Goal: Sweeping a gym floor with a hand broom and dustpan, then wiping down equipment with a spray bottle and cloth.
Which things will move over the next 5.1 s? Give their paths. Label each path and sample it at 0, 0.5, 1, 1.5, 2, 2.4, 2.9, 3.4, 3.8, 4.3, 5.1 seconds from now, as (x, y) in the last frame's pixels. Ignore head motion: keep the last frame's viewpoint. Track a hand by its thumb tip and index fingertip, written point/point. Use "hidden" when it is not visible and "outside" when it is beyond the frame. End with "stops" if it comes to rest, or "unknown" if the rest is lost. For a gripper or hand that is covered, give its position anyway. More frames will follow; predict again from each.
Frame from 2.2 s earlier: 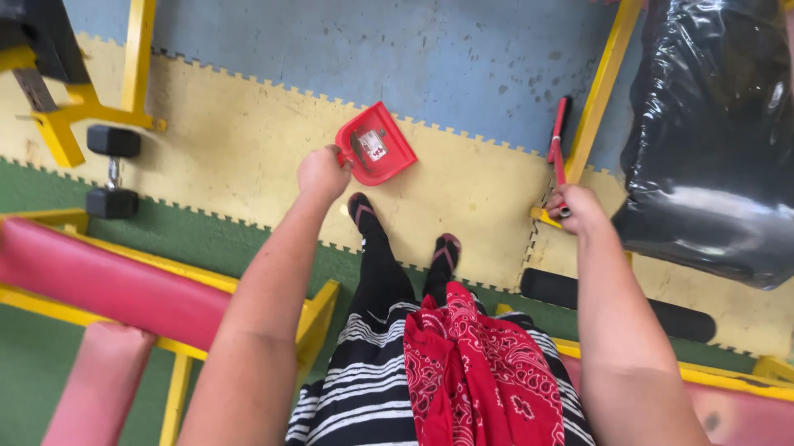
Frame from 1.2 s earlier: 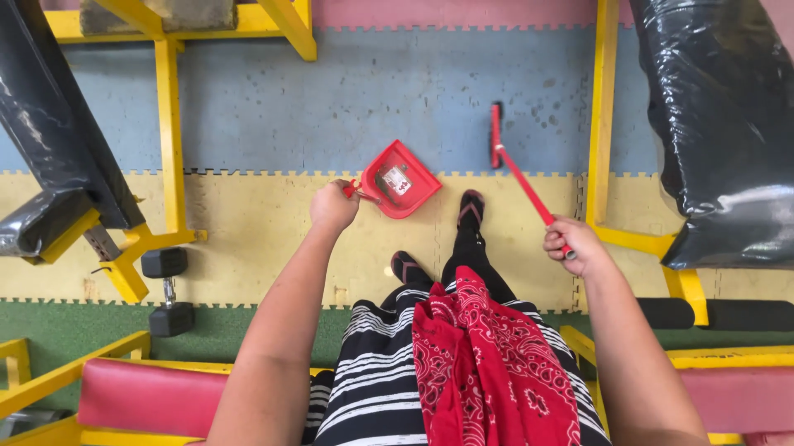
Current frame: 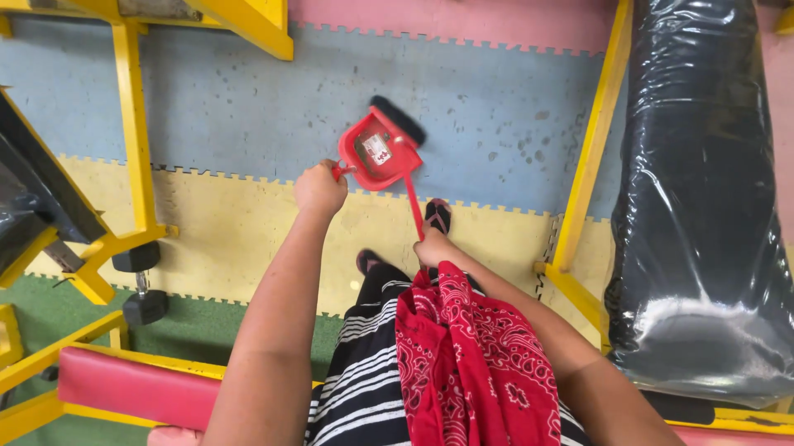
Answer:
red long-handled dustpan: (377, 151) (339, 134) (259, 97) (251, 88) (237, 68) (236, 59) (229, 88) (231, 112) (201, 144) (169, 197) (108, 171)
red broom with black bristles: (408, 177) (514, 123) (364, 115) (351, 91) (351, 52) (299, 47) outside (282, 113) (257, 62) (217, 186) (152, 74)
left hand: (340, 179)/(333, 167) (275, 159)/(270, 146) (233, 117)/(226, 111) (201, 117)/(199, 105) (211, 114)/(206, 109) (205, 110)/(198, 104) (206, 142)/(199, 143) (211, 146)/(206, 149) (171, 197)/(170, 196) (151, 221)/(149, 221) (104, 213)/(103, 214)
right hand: (422, 245)/(420, 229) (554, 183)/(555, 175) (354, 197)/(358, 182) (402, 144)/(399, 133) (359, 132)/(364, 134) (366, 73)/(357, 67) outside (339, 154)/(334, 144) (325, 80)/(318, 67) (273, 215)/(271, 207) (220, 120)/(218, 119)

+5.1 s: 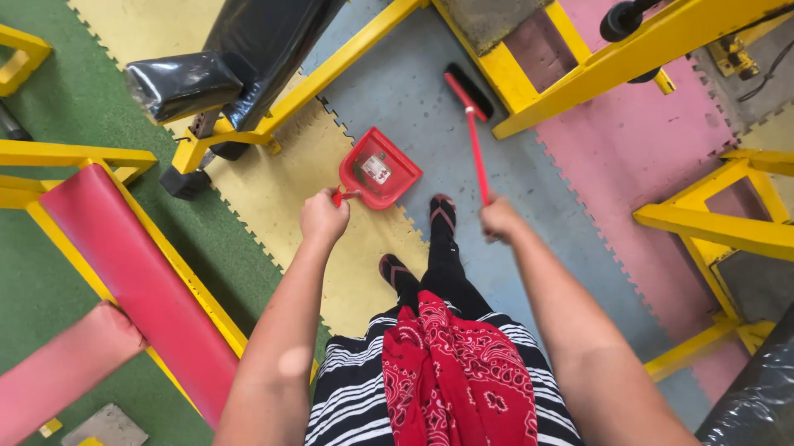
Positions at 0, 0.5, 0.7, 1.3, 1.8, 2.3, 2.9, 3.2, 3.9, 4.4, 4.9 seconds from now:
red long-handled dustpan: (377, 171) (380, 152) (377, 151) (345, 168) (308, 136) (315, 85) (318, 72) (317, 76) (303, 142) (288, 213) (291, 231)
red broom with black bristles: (474, 134) (443, 138) (493, 91) (385, 176) (389, 131) (414, 41) (405, 45) (411, 34) (439, 102) (333, 223) (402, 187)
left hand: (343, 200)/(335, 192) (349, 175)/(338, 172) (345, 177)/(337, 173) (318, 189)/(311, 185) (278, 158)/(272, 150) (294, 113)/(285, 111) (299, 88)/(292, 86) (302, 96)/(295, 96) (265, 191)/(260, 181) (270, 235)/(264, 233) (260, 281)/(254, 274)
right hand: (486, 216)/(478, 205) (509, 206)/(496, 186) (531, 165)/(524, 150) (425, 245)/(419, 227) (425, 199)/(419, 190) (428, 112)/(427, 114) (476, 94)/(465, 82) (438, 107)/(437, 106) (494, 152)/(488, 147) (373, 287)/(373, 260) (474, 234)/(467, 223)

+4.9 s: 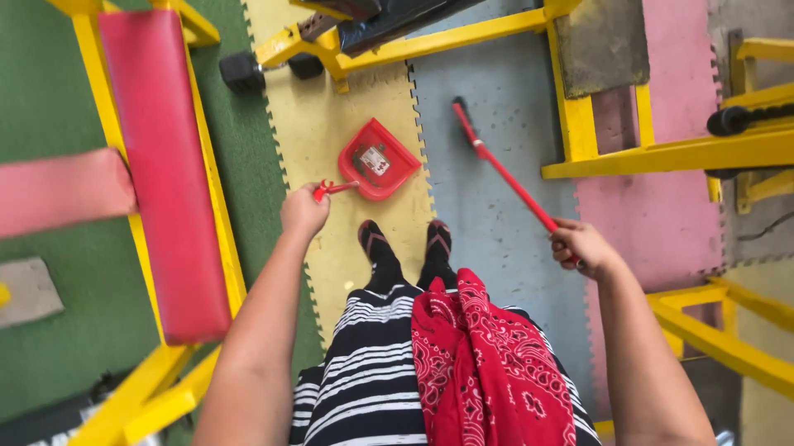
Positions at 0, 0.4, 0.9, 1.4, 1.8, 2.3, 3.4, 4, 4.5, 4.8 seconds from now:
red long-handled dustpan: (376, 162) (349, 214) (330, 238) (269, 271) (259, 277) (258, 265) (242, 152) (239, 152) (205, 153) (202, 162)
red broom with black bristles: (500, 168) (524, 159) (359, 236) (439, 220) (307, 267) (332, 246) (278, 165) (247, 141) (209, 133) (205, 146)
left hand: (327, 194)/(319, 186) (320, 243)/(309, 235) (303, 260)/(294, 254) (238, 299)/(229, 292) (235, 301)/(225, 297) (228, 295)/(224, 288) (223, 168)/(211, 176) (178, 243)/(172, 242) (171, 274)/(172, 270) (190, 285)/(187, 281)
right hand: (551, 236)/(542, 226) (532, 201)/(536, 203) (409, 291)/(405, 272) (462, 260)/(464, 261) (337, 320)/(337, 312) (392, 294)/(385, 277) (306, 224)/(308, 219) (315, 180)/(315, 156) (276, 159)/(277, 150) (277, 169)/(277, 153)

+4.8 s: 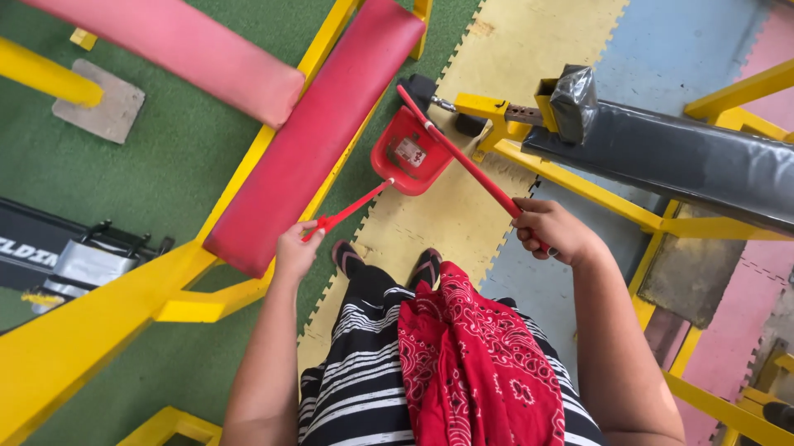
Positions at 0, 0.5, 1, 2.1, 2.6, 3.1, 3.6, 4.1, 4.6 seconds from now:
red long-handled dustpan: (409, 155) (405, 150) (391, 104) outside outside outside outside outside outside
red broom with black bristles: (468, 164) (452, 195) (428, 195) outside outside outside outside outside outside
left hand: (323, 231)/(317, 224) (302, 237)/(300, 231) (274, 239)/(275, 228) (412, 32)/(409, 31) outside outside outside outside outside
right hand: (515, 221)/(507, 205) (498, 269)/(485, 244) (479, 310)/(473, 264) (613, 87)/(608, 60) outside outside outside outside outside

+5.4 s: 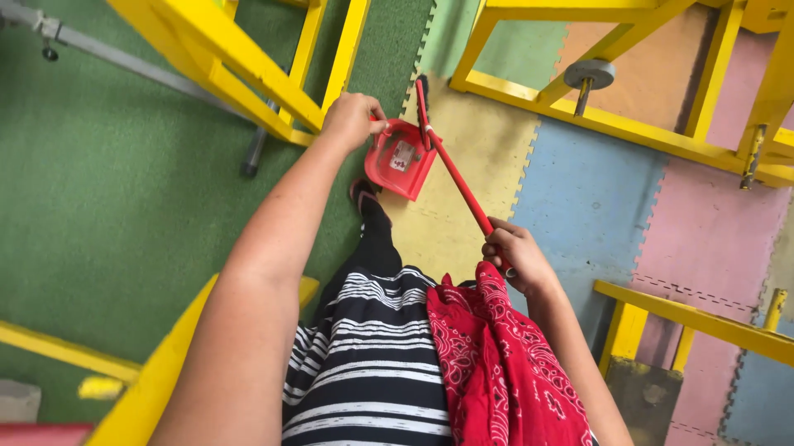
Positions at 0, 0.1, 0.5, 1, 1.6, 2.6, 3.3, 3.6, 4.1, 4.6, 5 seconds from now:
red long-handled dustpan: (399, 159) (394, 149) (382, 119) (379, 109) stops
red broom with black bristles: (454, 172) (450, 161) (430, 126) (429, 84) (401, 80) (353, 103) (341, 112) (343, 114) (370, 98) (374, 89) (351, 99)
left hand: (385, 125)/(381, 119) (384, 106)/(379, 99) (364, 43)/(362, 40) (333, 14)/(326, 6) (304, 3)/outside (279, 67)/(258, 46) (278, 77)/(260, 58) (295, 78)/(280, 63) (357, 48)/(345, 42) (370, 4)/outside outside
right hand: (491, 236)/(477, 220) (484, 210)/(471, 199) (447, 112)/(441, 114) (440, 34)/(438, 38) (380, 28)/(383, 31) (282, 54)/(285, 71) (296, 64)/(283, 65) (343, 61)/(330, 64) (411, 12)/(397, 20) outside outside/(377, 7)

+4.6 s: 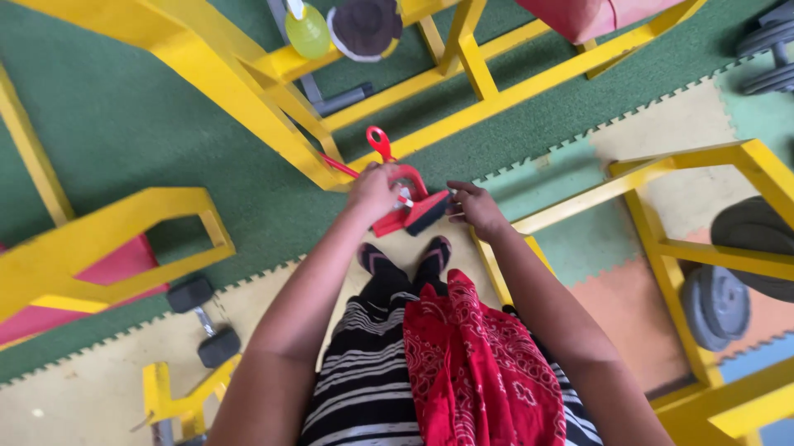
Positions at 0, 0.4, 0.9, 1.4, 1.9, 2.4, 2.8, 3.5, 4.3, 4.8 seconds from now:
red broom with black bristles: (391, 193) (368, 183) (368, 183) (368, 183) (368, 183) (368, 183) (368, 183) (368, 183) (368, 183) hidden
yellow-green spray bottle with white nozzle: (305, 27) (305, 27) (305, 27) (305, 27) (308, 28) (331, 18) (418, 140) (487, 235) (618, 414) outside
dark round cloth with white and yellow edge: (365, 27) (365, 27) (365, 27) (365, 27) (365, 36) (402, 26) (434, 178) (463, 272) outside outside
left hand: (398, 187)/(395, 167) (380, 168)/(384, 154) (353, 139)/(352, 117) (333, 52)/(286, 37) (310, 25)/(294, 22) (332, 23)/(318, 10) (421, 140)/(408, 127) (503, 250)/(489, 206) (634, 434)/(684, 428) outside
right hand: (458, 196)/(447, 184) (422, 195)/(413, 183) (410, 152)/(401, 139) (396, 58)/(400, 57) (385, 45)/(396, 60) (422, 42)/(420, 40) (452, 168)/(427, 151) (487, 242)/(462, 232) outside/(611, 429) outside

